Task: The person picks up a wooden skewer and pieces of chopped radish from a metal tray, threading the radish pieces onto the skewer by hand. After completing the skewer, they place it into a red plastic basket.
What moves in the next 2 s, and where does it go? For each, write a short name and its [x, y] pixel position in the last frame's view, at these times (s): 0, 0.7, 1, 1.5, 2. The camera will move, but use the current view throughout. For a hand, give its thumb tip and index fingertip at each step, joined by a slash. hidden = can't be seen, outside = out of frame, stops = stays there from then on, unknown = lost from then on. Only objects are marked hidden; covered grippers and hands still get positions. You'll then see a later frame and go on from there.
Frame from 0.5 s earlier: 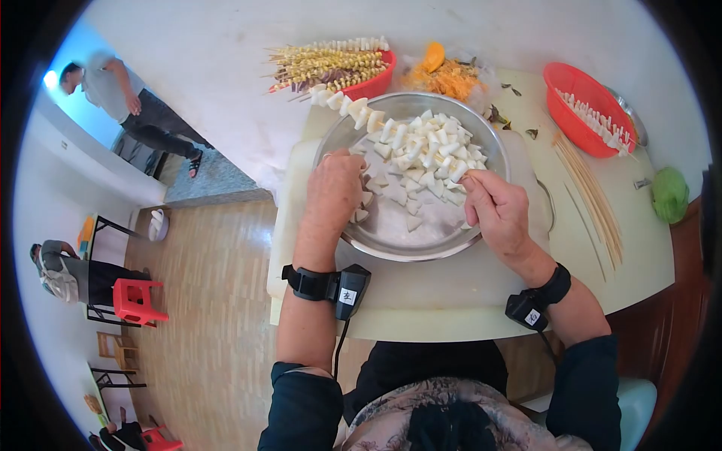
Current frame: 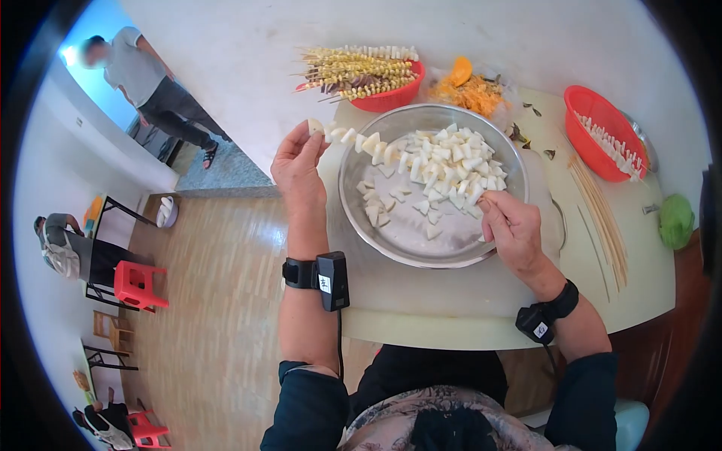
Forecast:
wooden skewer with radish pieces: [406, 162] [405, 160] [405, 159] [407, 159] [421, 155]
white radish piece: [315, 127] [323, 125] [327, 125] [335, 125] [345, 114]
left hand: [316, 133]/[308, 122] [324, 133]/[317, 118] [325, 133]/[320, 119] [328, 131]/[326, 118] [343, 137]/[343, 128]

